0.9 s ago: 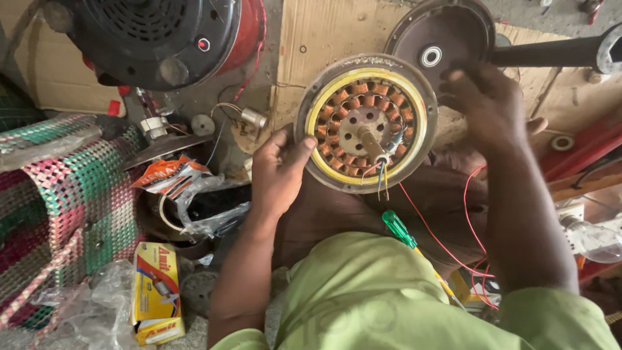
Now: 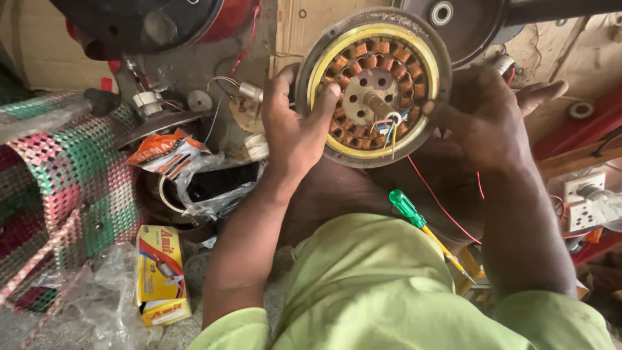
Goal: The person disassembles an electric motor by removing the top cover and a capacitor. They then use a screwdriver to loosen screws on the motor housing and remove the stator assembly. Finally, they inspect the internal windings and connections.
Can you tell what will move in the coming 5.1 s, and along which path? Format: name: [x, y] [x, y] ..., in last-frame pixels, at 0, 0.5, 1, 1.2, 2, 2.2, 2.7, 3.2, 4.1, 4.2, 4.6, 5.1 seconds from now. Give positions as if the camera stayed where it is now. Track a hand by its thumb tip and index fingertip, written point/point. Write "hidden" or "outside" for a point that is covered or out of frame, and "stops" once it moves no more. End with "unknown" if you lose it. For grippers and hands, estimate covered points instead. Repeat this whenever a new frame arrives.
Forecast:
left hand: [333, 87]/[315, 67] [337, 94]/[321, 59] [340, 100]/[291, 50] [339, 95]/[290, 47] [383, 149]/[371, 115] [375, 155]/[384, 109] [374, 143]/[373, 109] [368, 121]/[346, 54] [368, 130]/[358, 85] [368, 132]/[352, 99] [361, 124]/[352, 112] [371, 131]/[361, 107]
right hand: [429, 108]/[444, 86] [416, 80]/[448, 50] [433, 105]/[453, 62] [441, 119]/[448, 97] [421, 140]/[434, 120] [404, 135]/[415, 109] [387, 160]/[395, 131] [395, 159]/[409, 132] [409, 151]/[417, 142] [410, 149]/[418, 144] [425, 108]/[427, 91] [415, 104]/[418, 92]

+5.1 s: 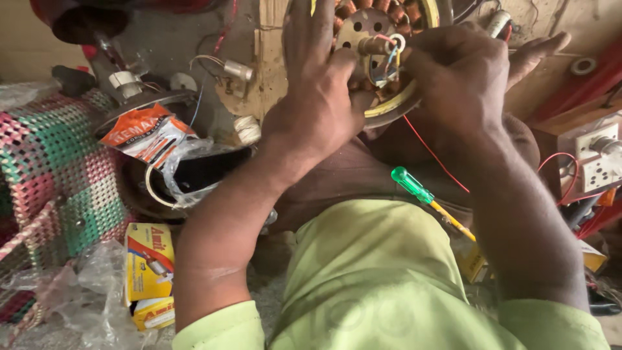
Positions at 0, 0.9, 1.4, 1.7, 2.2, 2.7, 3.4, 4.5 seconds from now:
left hand: [368, 95]/[355, 68] [373, 98]/[352, 79] [369, 101]/[348, 85] [369, 99]/[348, 81] [356, 91]/[353, 79] [341, 63]/[318, 26] [296, 51]/[291, 56] [296, 41]/[299, 68]
right hand: [413, 60]/[414, 48] [432, 61]/[415, 44] [426, 55]/[412, 43] [433, 56]/[427, 40] [422, 65]/[421, 52] [450, 52]/[462, 22] [416, 25]/[421, 18] [422, 21]/outside

